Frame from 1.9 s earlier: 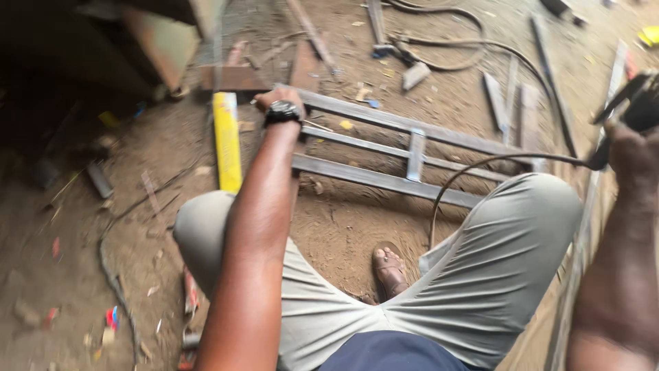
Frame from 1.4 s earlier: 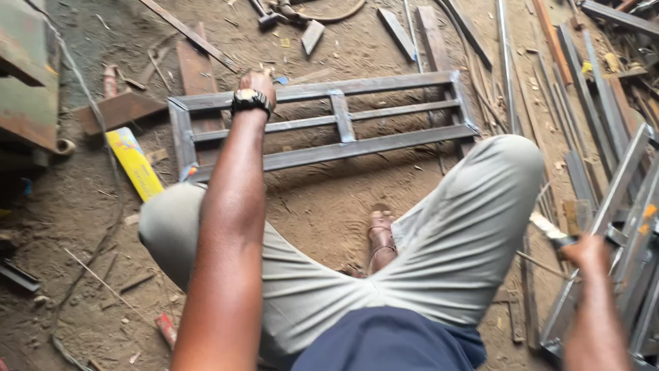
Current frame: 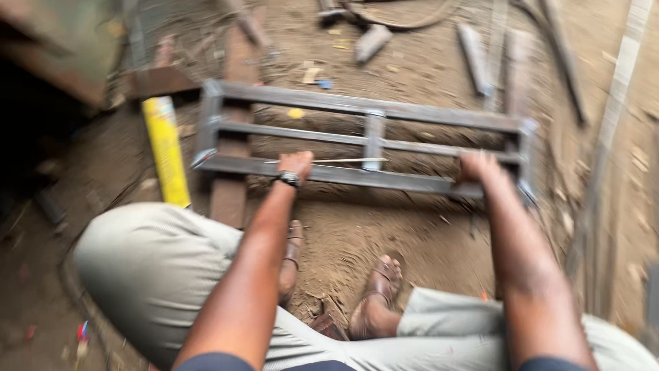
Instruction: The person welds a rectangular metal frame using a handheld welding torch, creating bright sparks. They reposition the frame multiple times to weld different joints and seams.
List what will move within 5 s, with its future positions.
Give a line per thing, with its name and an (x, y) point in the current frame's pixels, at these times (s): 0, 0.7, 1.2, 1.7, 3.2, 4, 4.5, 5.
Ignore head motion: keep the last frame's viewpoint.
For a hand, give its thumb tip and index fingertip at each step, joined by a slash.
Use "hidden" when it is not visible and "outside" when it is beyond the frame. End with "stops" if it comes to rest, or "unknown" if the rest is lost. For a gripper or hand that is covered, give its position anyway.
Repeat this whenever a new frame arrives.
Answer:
rectangular metal frame: (375, 140) (378, 151) (383, 125) (386, 125) (371, 162) (371, 158) (377, 134) (390, 108)
thin welding rod: (332, 161) (338, 170) (354, 126) (375, 66) (326, 99) hidden hidden (342, 74)
left hand: (308, 158)/(306, 158) (312, 177)/(314, 162) (310, 139)/(311, 123) (311, 74)/(313, 67) (294, 131)/(287, 104) (314, 178)/(303, 167) (302, 172)/(299, 151) (298, 69)/(296, 64)
right hand: (456, 183)/(458, 158) (444, 201)/(447, 189) (469, 168)/(465, 156) (489, 114)/(500, 91) (414, 217)/(413, 207) (410, 211)/(406, 198) (416, 188)/(421, 168) (444, 105)/(459, 78)

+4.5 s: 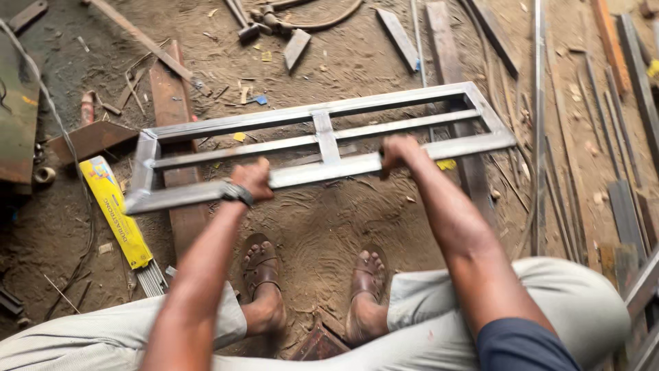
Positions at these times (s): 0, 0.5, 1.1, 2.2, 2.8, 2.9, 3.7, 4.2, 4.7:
rectangular metal frame: (325, 137) (317, 110) (313, 108) stops
welding torch (electrode holder): hidden hidden hidden (584, 214) (556, 91) (550, 93) (556, 88) stops
thin welding rod: hidden (278, 87) (266, 79) (280, 70) (279, 65) (277, 68) stops
left hand: (270, 191)/(261, 171) (233, 94)/(229, 90) (227, 90)/(223, 85) (243, 86)/(230, 88) (255, 89)/(235, 87) (255, 91)/(234, 87) (249, 94)/(230, 94) stops
right hand: (383, 176)/(383, 155) (383, 92)/(390, 63) (484, 231)/(494, 221) (560, 230)/(599, 230) (538, 99)/(588, 80) (524, 107)/(589, 84) (530, 110)/(592, 90) (525, 115)/(586, 89) (531, 113)/(586, 93)

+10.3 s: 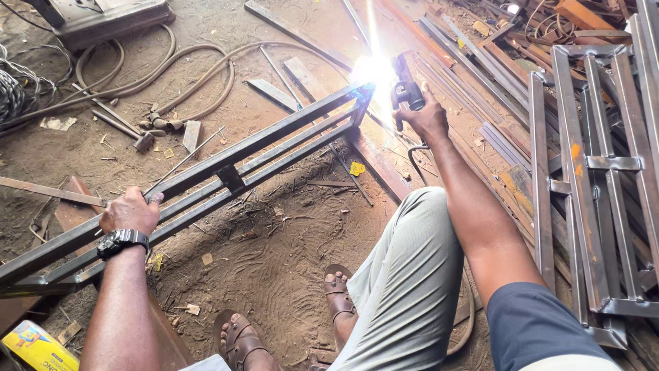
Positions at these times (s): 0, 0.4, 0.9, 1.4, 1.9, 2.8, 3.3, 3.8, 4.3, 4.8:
rectangular metal frame: (231, 178) (231, 181) (226, 198) (225, 203) stops
welding torch (electrode holder): (408, 89) (407, 128) (365, 160) (362, 158) (361, 160) (372, 158) (358, 158) (359, 155) (357, 161) (360, 161)
thin welding rod: (179, 165) (176, 170) (165, 186) (162, 194) stops
left hand: (160, 198)/(142, 205) (155, 204)/(138, 210) (144, 228)/(127, 234) (148, 231)/(123, 241) (141, 234)/(120, 242) stops
right hand: (393, 112)/(431, 80) (406, 157)/(419, 136) (364, 183)/(383, 168) (359, 182)/(378, 166) (355, 183)/(377, 167) (360, 170)/(369, 171) (352, 184)/(375, 166) (353, 180)/(371, 169) (354, 188)/(371, 174) (355, 178)/(372, 170)

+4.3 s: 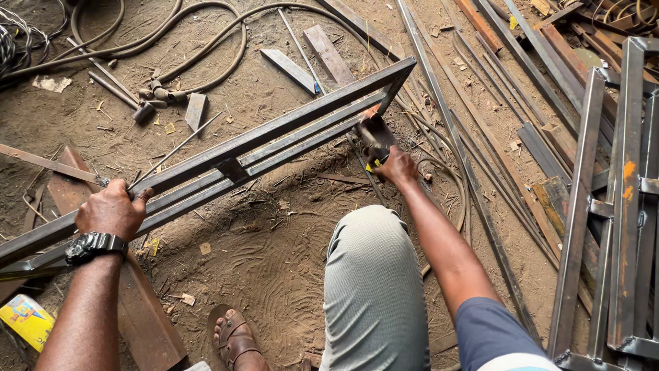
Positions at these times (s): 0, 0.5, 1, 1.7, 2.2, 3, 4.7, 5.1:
rectangular metal frame: (233, 171) (233, 172) (232, 171) (231, 171) (231, 171) (243, 148) (259, 128) (263, 126)
welding torch (electrode holder): (376, 139) (379, 139) (378, 139) (377, 138) (376, 137) (391, 165) (65, 155) (67, 149)
thin welding rod: (169, 155) (168, 157) (168, 156) (168, 156) (167, 155) (178, 137) hidden hidden
left hand: (152, 192)/(129, 200) (149, 196)/(129, 200) (148, 194)/(129, 199) (149, 194)/(129, 201) (150, 193)/(128, 200) (156, 165)/(133, 173) (104, 144)/(92, 101) (97, 145)/(111, 86)
right hand: (370, 168)/(390, 155) (372, 158)/(391, 151) (370, 166)/(394, 151) (367, 165)/(395, 146) (365, 163)/(389, 153) (413, 165)/(415, 162) (148, 177)/(65, 139) (153, 171)/(76, 133)

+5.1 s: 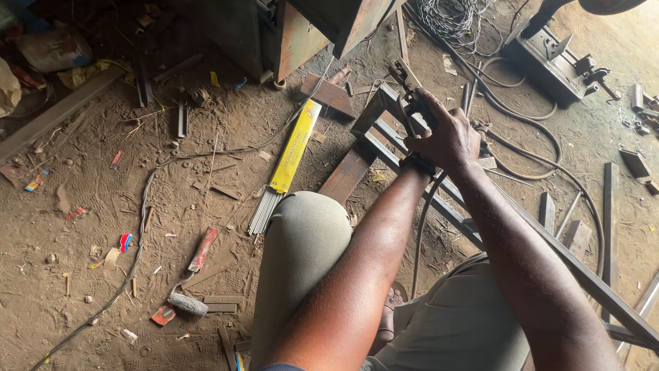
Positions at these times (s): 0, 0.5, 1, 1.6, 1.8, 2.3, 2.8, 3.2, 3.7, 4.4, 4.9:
rectangular metal frame: (476, 211) (476, 209) (476, 208) (478, 208) (478, 208) (478, 209) (479, 209) (480, 209) (481, 211) (509, 224) (509, 224)
welding torch (electrode holder): (412, 91) (412, 96) (412, 98) (411, 100) (410, 98) (408, 100) (411, 99) (412, 100) (422, 89) (437, 139) (375, 178)
left hand: (411, 102)/(455, 96) (398, 111)/(444, 91) (404, 95)/(442, 78) (434, 85)/(461, 75) (411, 85)/(431, 60) (417, 89)/(438, 70) (446, 117)/(438, 108) (450, 117)/(445, 106) (446, 136)/(447, 123) (368, 105)/(354, 103) (346, 72)/(335, 78)
right hand: (411, 146)/(426, 92) (411, 145)/(425, 93) (409, 146)/(424, 91) (408, 148)/(421, 92) (407, 147)/(421, 91) (412, 150)/(428, 95) (410, 148)/(427, 94) (412, 150)/(424, 94) (417, 144)/(438, 88) (411, 152)/(432, 151) (362, 167)/(358, 176)

